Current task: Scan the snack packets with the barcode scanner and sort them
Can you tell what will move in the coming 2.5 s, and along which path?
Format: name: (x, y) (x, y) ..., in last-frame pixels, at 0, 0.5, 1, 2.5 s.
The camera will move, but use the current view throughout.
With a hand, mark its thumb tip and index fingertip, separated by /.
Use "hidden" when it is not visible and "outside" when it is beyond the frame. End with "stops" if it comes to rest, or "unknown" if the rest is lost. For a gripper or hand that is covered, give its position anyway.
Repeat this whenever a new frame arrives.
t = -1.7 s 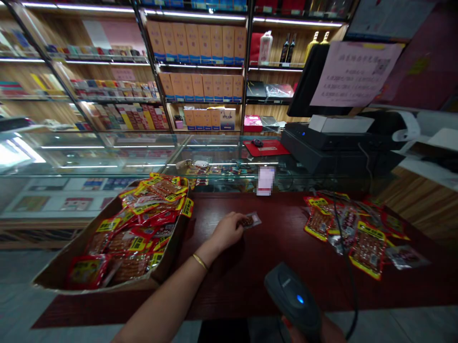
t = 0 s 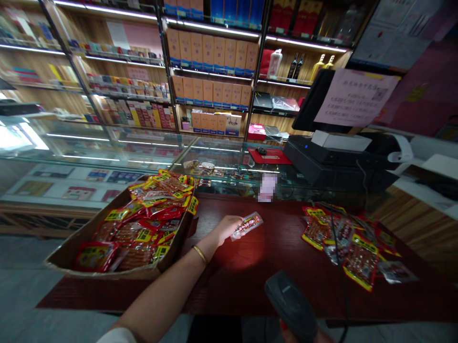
small clear snack packet: (247, 226) (247, 226) (248, 230) (248, 235)
left hand: (247, 222)/(249, 228) (249, 231)/(247, 229) (245, 227)/(246, 231) (250, 230)/(250, 237)

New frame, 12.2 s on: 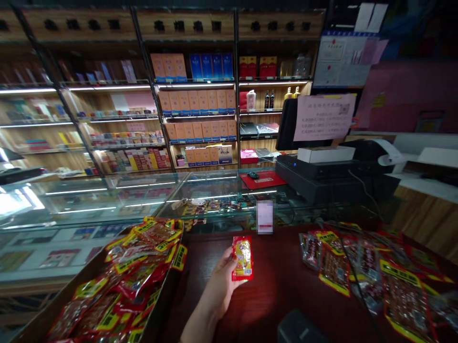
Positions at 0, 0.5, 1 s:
left hand: (238, 255)/(239, 247) (242, 259)/(244, 250) (250, 262)/(250, 251)

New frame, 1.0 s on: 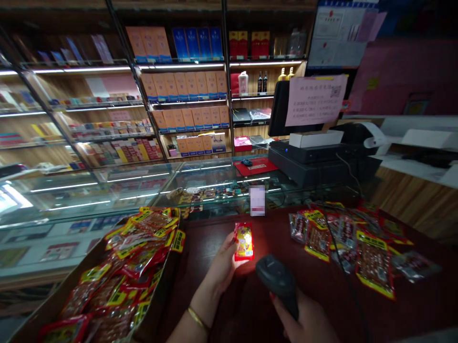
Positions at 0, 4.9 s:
black handheld barcode scanner: (277, 280) (292, 332)
small red snack packet: (243, 241) (335, 284)
left hand: (243, 241)/(244, 232) (229, 281)/(222, 276)
right hand: (275, 293)/(272, 298) outside

